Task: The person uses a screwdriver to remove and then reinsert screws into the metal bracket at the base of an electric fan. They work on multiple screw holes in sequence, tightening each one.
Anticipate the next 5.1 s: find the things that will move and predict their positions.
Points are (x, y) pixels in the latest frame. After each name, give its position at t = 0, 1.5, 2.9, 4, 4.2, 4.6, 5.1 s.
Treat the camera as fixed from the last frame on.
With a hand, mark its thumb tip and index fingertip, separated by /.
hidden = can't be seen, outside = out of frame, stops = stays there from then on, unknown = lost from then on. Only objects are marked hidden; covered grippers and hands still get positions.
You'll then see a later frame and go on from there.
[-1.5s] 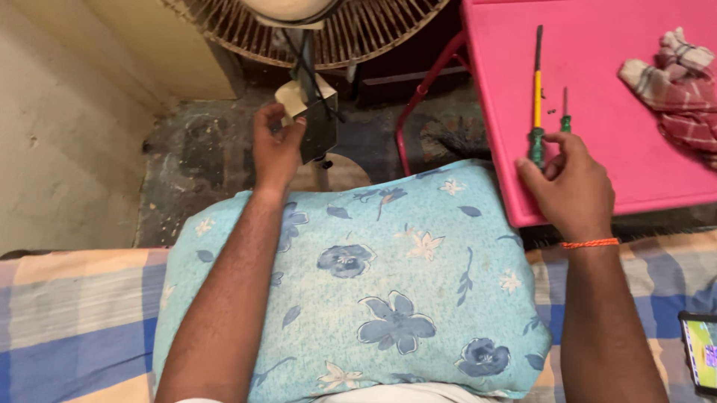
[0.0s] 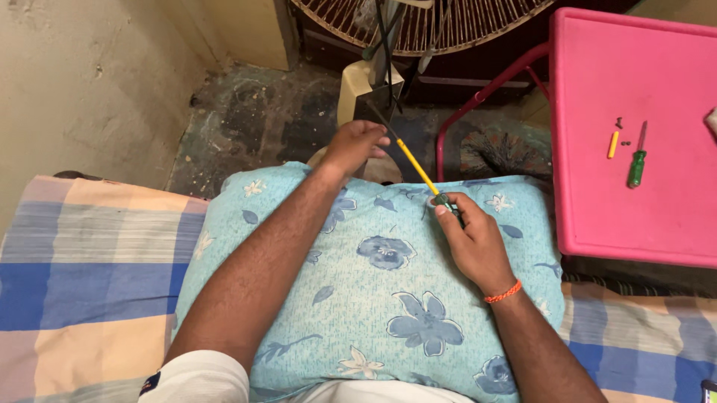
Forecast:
large screwdriver with yellow shaft and green handle: (417, 167) (441, 161) (606, 139) (611, 144) stops
pedestal electric fan: (379, 67) (384, 65) (395, 53) (389, 51) (387, 52) (387, 53) (377, 45)
left hand: (380, 130)/(384, 132) (371, 112)/(385, 110) (401, 41)/(371, 4) outside outside outside outside
right hand: (439, 210)/(436, 205) (478, 219)/(478, 197) (585, 194)/(599, 186) (591, 193)/(596, 191) (589, 194)/(595, 190) (591, 191)/(598, 191) (594, 200)/(604, 189)

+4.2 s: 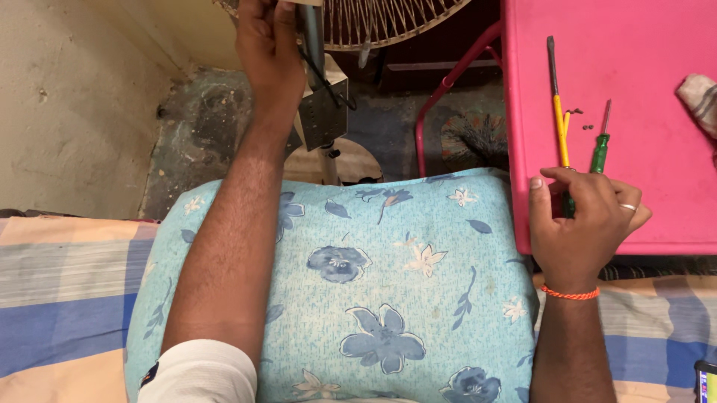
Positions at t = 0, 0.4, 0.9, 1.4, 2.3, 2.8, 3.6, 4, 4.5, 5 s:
small green screwdriver: (603, 139) (603, 139) (603, 139) (603, 139) (617, 141) (448, 152) (341, 149) (340, 147) stops
pedestal electric fan: (317, 62) (318, 62) (312, 54) (308, 57) (330, 68) (330, 68) (331, 75) stops
left hand: (285, 1)/outside (284, 4)/outside outside (279, 10)/outside (287, 73)/(259, 49) (297, 104)/(291, 89) (319, 126)/(297, 81) (318, 121)/(292, 83) stops
right hand: (539, 188)/(544, 183) (539, 185)/(546, 184) (542, 195)/(552, 182) (526, 186)/(541, 181) (617, 169)/(637, 163) (482, 183)/(467, 167) (343, 155)/(340, 167) (344, 155)/(340, 167) (348, 147)/(337, 164) (339, 152)/(340, 164)

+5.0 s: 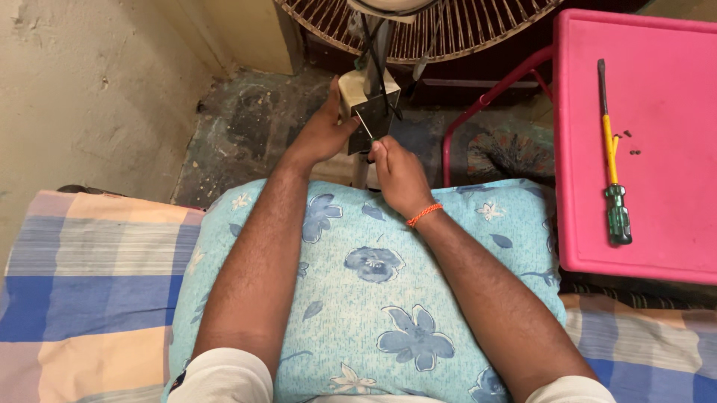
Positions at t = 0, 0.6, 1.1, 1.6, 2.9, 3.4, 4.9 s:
left hand: (358, 119)/(334, 76) (365, 128)/(373, 134) (365, 123)/(371, 136) stops
right hand: (377, 146)/(376, 158) (372, 148)/(382, 152) (369, 137)/(371, 152) (366, 144)/(377, 149) (373, 140)/(355, 160) (368, 145)/(356, 162) (363, 148)/(361, 154)

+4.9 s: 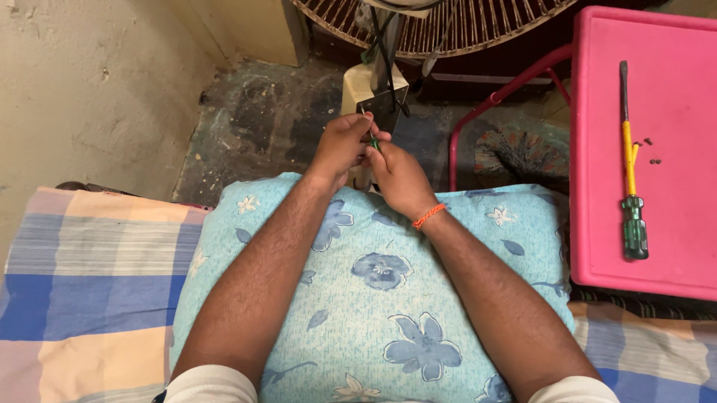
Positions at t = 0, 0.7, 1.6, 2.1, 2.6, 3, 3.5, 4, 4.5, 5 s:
left hand: (368, 114)/(374, 132) (365, 115)/(376, 130) (340, 106)/(332, 85) (371, 112)/(350, 62) (371, 113)/(349, 64) (370, 113)/(345, 62) (371, 113)/(346, 64) (372, 114)/(346, 63) (352, 117)/(338, 86) (336, 104)/(370, 115)
right hand: (369, 150)/(366, 156) (373, 155)/(361, 157) (374, 151)/(376, 153) (390, 140)/(376, 157) (375, 146)/(376, 155) (385, 143)/(373, 154) (395, 137)/(377, 155) (379, 145)/(379, 148) (376, 144)/(382, 136) (383, 140)/(378, 145)

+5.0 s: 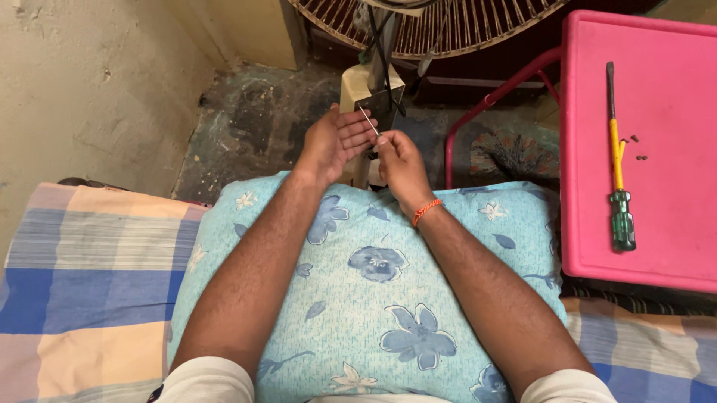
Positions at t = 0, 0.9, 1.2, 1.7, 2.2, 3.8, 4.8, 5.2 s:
small green screwdriver: (378, 134) (389, 134) (398, 133) (412, 137) (659, 163) (422, 201) (419, 131) (414, 127)
light blue floral pillow: (371, 289) (371, 289) (371, 289) (371, 289) (371, 289) hidden (196, 236) (196, 236)
small dark screw: (360, 106) (355, 111) hidden hidden hidden (655, 197) stops
left hand: (334, 104)/(367, 115) (352, 110)/(366, 113) (367, 122)/(373, 122) (386, 144)/(389, 138) (404, 185)/(372, 180) unknown
right hand: (380, 139)/(375, 144) (386, 140)/(389, 138) (393, 138)/(397, 134) (391, 142)/(395, 138) (607, 157)/(618, 150) (421, 210)/(410, 199) (423, 132)/(422, 133) (415, 133)/(416, 133)

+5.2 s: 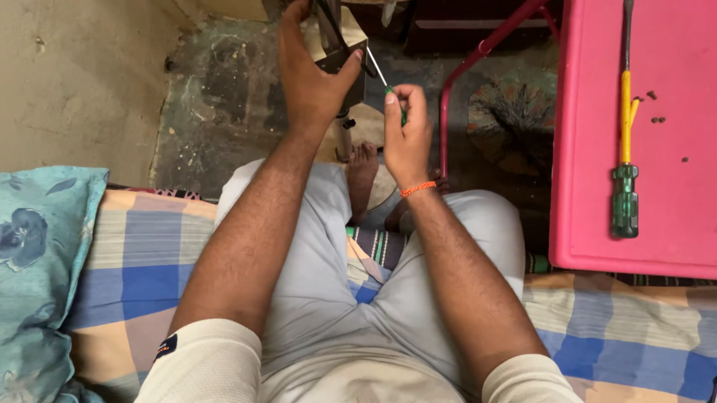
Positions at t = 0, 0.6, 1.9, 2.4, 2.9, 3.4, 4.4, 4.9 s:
left hand: (357, 53)/(304, 4) (356, 54)/(304, 5) (538, 196)/(496, 117) (615, 155)/(578, 36) (467, 150)/(444, 81) (360, 85)/(370, 85) (369, 83)/(377, 80) (369, 83)/(378, 80)
right hand: (390, 97)/(393, 97) (387, 99)/(391, 96) (394, 102)/(394, 101) (395, 113)/(396, 113) (391, 98)/(392, 96) (388, 104)/(392, 102) (382, 106)/(388, 101) (381, 107)/(388, 102)

